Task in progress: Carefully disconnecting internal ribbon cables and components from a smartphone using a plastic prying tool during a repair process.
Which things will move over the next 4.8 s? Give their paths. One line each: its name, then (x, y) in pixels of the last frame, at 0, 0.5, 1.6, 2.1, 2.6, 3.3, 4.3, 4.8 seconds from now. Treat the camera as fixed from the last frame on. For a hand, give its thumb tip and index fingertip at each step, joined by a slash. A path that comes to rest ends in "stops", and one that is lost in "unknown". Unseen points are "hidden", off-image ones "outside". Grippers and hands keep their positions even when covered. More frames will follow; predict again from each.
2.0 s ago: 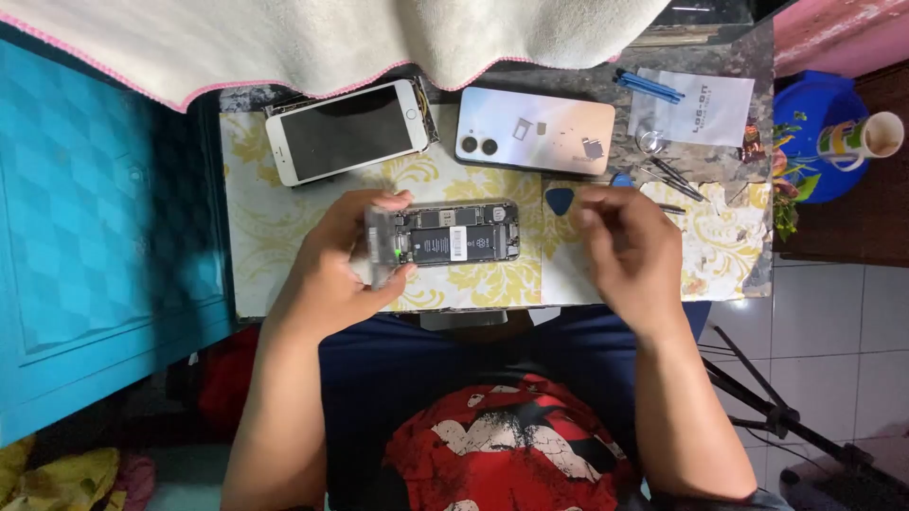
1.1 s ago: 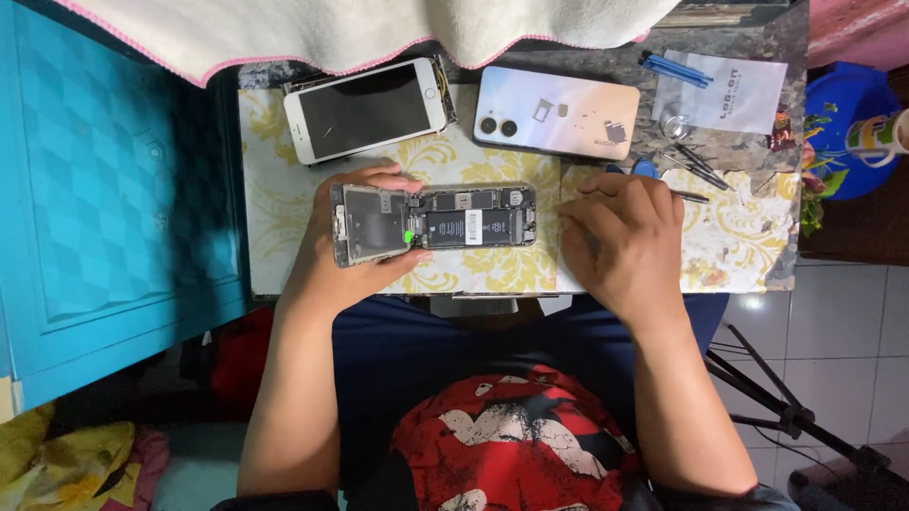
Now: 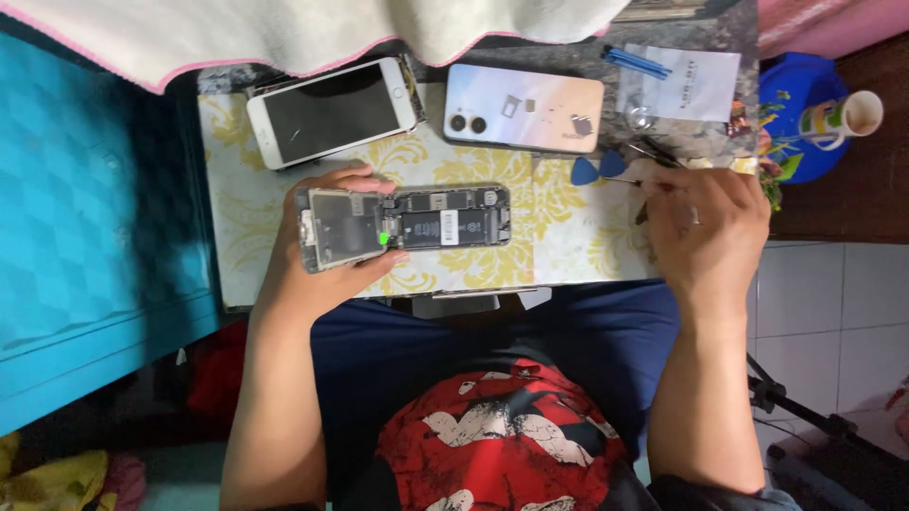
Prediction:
opened smartphone with exposed battery: (405, 223) (403, 223) (397, 226) (400, 225) (395, 220) (334, 227) (287, 246) (298, 259)
blue triangular prying pick: (584, 172) (584, 172) (406, 220) (407, 214) (407, 208) hidden hidden hidden
small black screwdriver: (636, 183) (590, 196) (604, 199) stops
left hand: (405, 251)/(380, 190) (407, 250)/(385, 191) (400, 249)/(374, 191) (401, 255)/(381, 191) (388, 237)/(364, 156) (219, 274)/(326, 153) (148, 328)/(306, 163) (176, 350)/(324, 168)
right hand: (660, 185)/(657, 177) (604, 186)/(605, 166) (456, 201)/(446, 190) (447, 259)/(431, 195) (439, 254)/(431, 187) (390, 281)/(413, 204) (412, 243)/(424, 244) (414, 245)/(410, 245)

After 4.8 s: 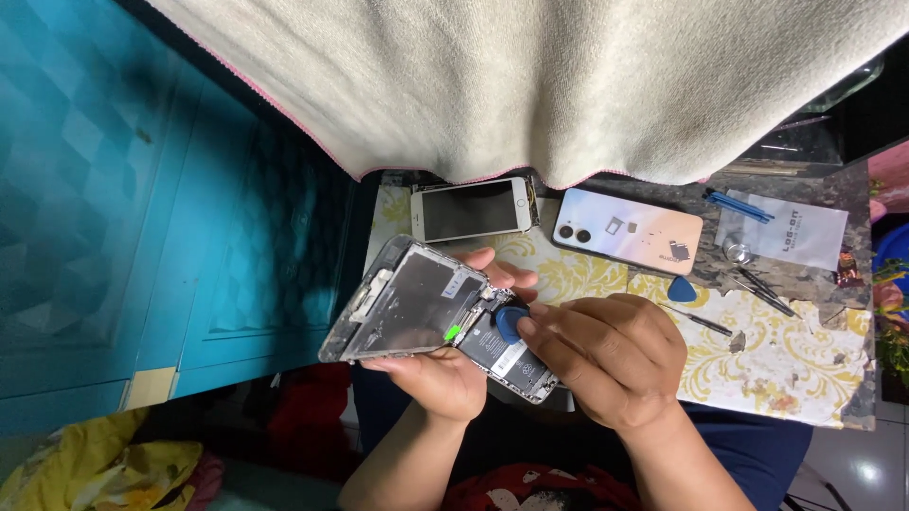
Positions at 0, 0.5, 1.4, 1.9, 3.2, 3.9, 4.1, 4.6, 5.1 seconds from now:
opened smartphone with exposed battery: (454, 319) (470, 341) (444, 345) (441, 337) (452, 318) (454, 305) (452, 301) (449, 318) (441, 301)
blue triangular prying pick: (510, 322) (514, 328) (525, 329) (511, 298) (506, 287) (508, 283) (515, 281) (499, 304) (515, 319)
left hand: (370, 362)/(483, 261) (399, 397)/(508, 277) (378, 412)/(461, 283) (378, 403)/(444, 284) (370, 362)/(452, 259) (380, 336)/(442, 251) (371, 332)/(451, 250) (372, 370)/(438, 264) (347, 331)/(452, 252)
right hand: (533, 328)/(531, 327) (554, 340)/(524, 326) (545, 345)/(546, 331) (519, 303)/(528, 290) (513, 288)/(522, 283) (515, 276)/(520, 270) (524, 280)/(534, 270) (506, 298)/(514, 291) (528, 318)/(522, 319)

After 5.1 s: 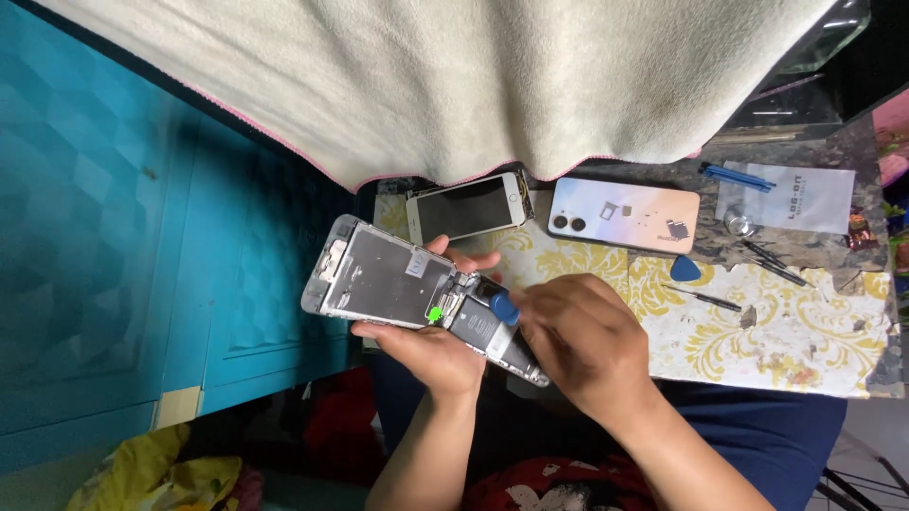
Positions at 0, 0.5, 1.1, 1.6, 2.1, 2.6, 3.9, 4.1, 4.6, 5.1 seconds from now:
opened smartphone with exposed battery: (435, 298) (447, 306) (455, 314) (460, 307) (452, 305) (451, 301) (425, 351) (428, 348) (421, 339) (442, 331)
blue triangular prying pick: (503, 308) (505, 313) (496, 311) (491, 308) (493, 311) (496, 317) (467, 332) (469, 331) (493, 323) (485, 306)
left hand: (346, 333)/(441, 250) (367, 327)/(463, 249) (384, 342)/(472, 256) (390, 327)/(477, 253) (385, 326)/(474, 253) (382, 315)/(474, 252) (382, 434)/(430, 305) (388, 428)/(436, 303) (361, 401)/(412, 283) (404, 397)/(443, 290)
right hand: (515, 306)/(509, 307) (536, 322)/(519, 309) (528, 313)/(508, 304) (517, 318)/(501, 309) (518, 324)/(502, 313) (512, 324)/(508, 321) (487, 354)/(477, 335) (485, 349)/(477, 334) (512, 334)/(509, 321) (496, 310)/(500, 300)

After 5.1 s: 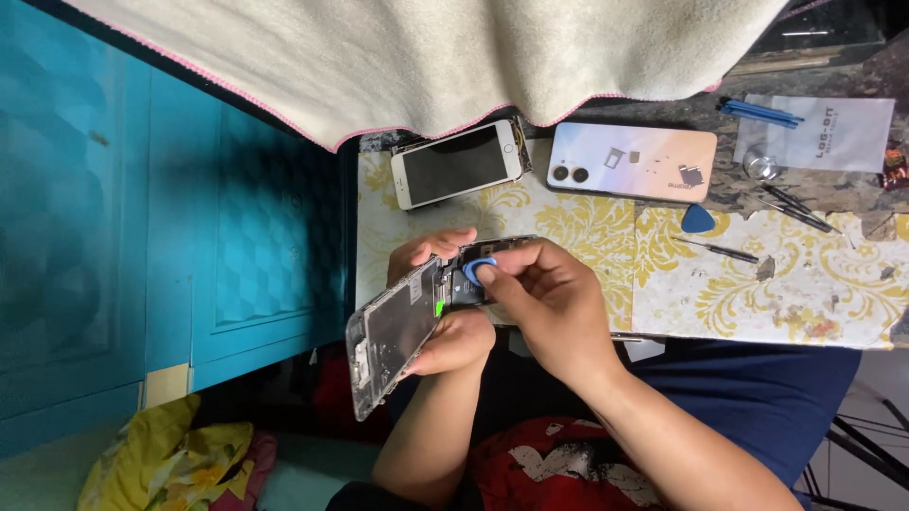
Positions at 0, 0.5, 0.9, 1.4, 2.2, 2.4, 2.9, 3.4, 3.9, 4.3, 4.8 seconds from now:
opened smartphone with exposed battery: (430, 299) (423, 288) (424, 298) (416, 286) (417, 265) (422, 261) (450, 266) (454, 265) (454, 265) (456, 265) (460, 260)
blue triangular prying pick: (479, 270) (469, 261) (477, 253) (471, 247) (500, 255) (529, 246) (553, 253) (506, 284) (495, 282) (491, 282) (498, 278)
left hand: (393, 371)/(430, 255) (383, 365)/(422, 249) (393, 371)/(432, 254) (383, 352)/(418, 246) (339, 305)/(407, 220) (339, 287)/(413, 210) (350, 258)/(447, 201) (367, 261)/(469, 207) (372, 269)/(474, 213) (378, 267)/(479, 212) (381, 256)/(480, 208)
right hand: (490, 274)/(495, 263) (475, 257)/(484, 254) (470, 259)/(488, 256) (472, 254)/(486, 256) (513, 246)/(516, 240) (542, 249)/(545, 229) (562, 264)/(567, 257) (519, 275)/(514, 285) (511, 280)/(509, 284) (509, 279)/(504, 281) (510, 277)/(519, 285)

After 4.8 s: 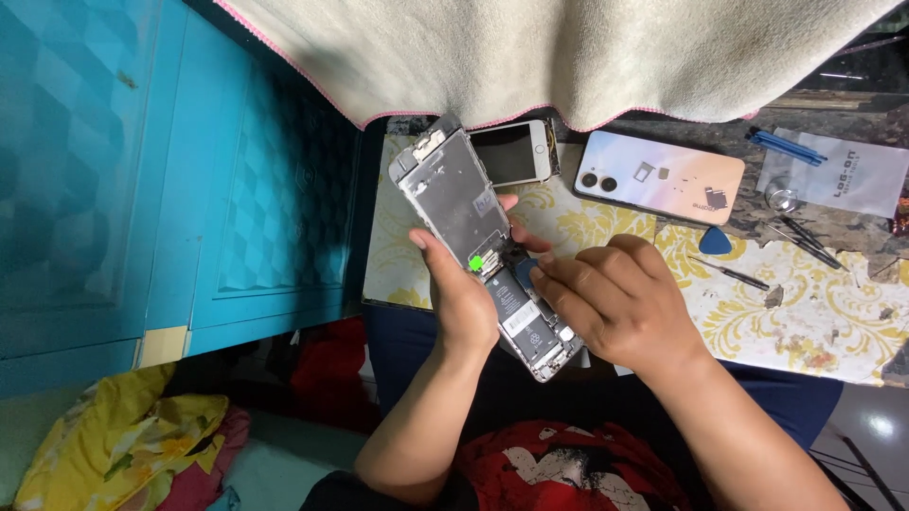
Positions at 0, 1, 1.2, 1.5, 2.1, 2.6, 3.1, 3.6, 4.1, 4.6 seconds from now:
opened smartphone with exposed battery: (486, 251) (437, 287) (436, 285) (433, 272) (434, 277) (434, 282) (427, 280) (425, 280) (425, 280) (452, 293)
blue triangular prying pick: (527, 273) (522, 263) (502, 260) (508, 251) (512, 248) (505, 254) (507, 254) (516, 253) (500, 259) (502, 260)
left hand: (408, 237)/(511, 202) (369, 339)/(428, 243) (370, 335)/(422, 245) (370, 325)/(417, 236) (371, 331)/(420, 243) (370, 337)/(424, 247) (365, 328)/(423, 244) (362, 327)/(418, 244) (359, 334)/(413, 242) (391, 363)/(458, 259)
right hand: (541, 273)/(546, 282) (531, 272)/(538, 261) (520, 269)/(523, 265) (518, 261)/(522, 248) (522, 256)/(529, 249) (513, 253)/(514, 246) (516, 259)/(519, 250) (525, 259)/(531, 250) (512, 266)/(520, 261) (505, 274)/(514, 263)

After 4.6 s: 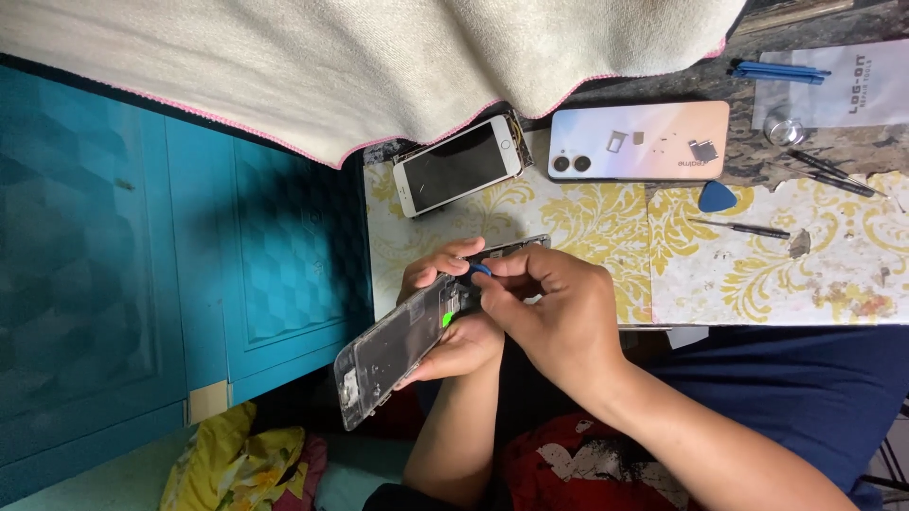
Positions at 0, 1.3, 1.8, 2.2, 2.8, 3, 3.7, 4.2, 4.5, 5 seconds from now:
opened smartphone with exposed battery: (436, 312) (429, 308) (417, 291) (440, 269) (460, 268) (459, 269) (466, 273) (461, 276) (450, 279) (451, 275)
blue triangular prying pick: (480, 270) (484, 275) (488, 277) (581, 228) (523, 258) (510, 254) (500, 261) (510, 255) (503, 257) (497, 259)
left hand: (391, 390)/(434, 279) (385, 373)/(425, 276) (354, 340)/(398, 250) (358, 282)/(411, 215) (372, 271)/(453, 211) (372, 271)/(457, 213) (385, 255)/(458, 214) (370, 267)/(461, 209) (364, 281)/(455, 215) (377, 286)/(456, 219)
right hand: (485, 283)/(494, 270) (491, 271)/(494, 266) (491, 285)/(503, 273) (590, 231)/(596, 217) (536, 259)/(539, 239) (518, 251)/(522, 236) (516, 271)/(512, 258) (520, 259)/(523, 249) (512, 258)/(518, 253) (504, 261)/(516, 260)

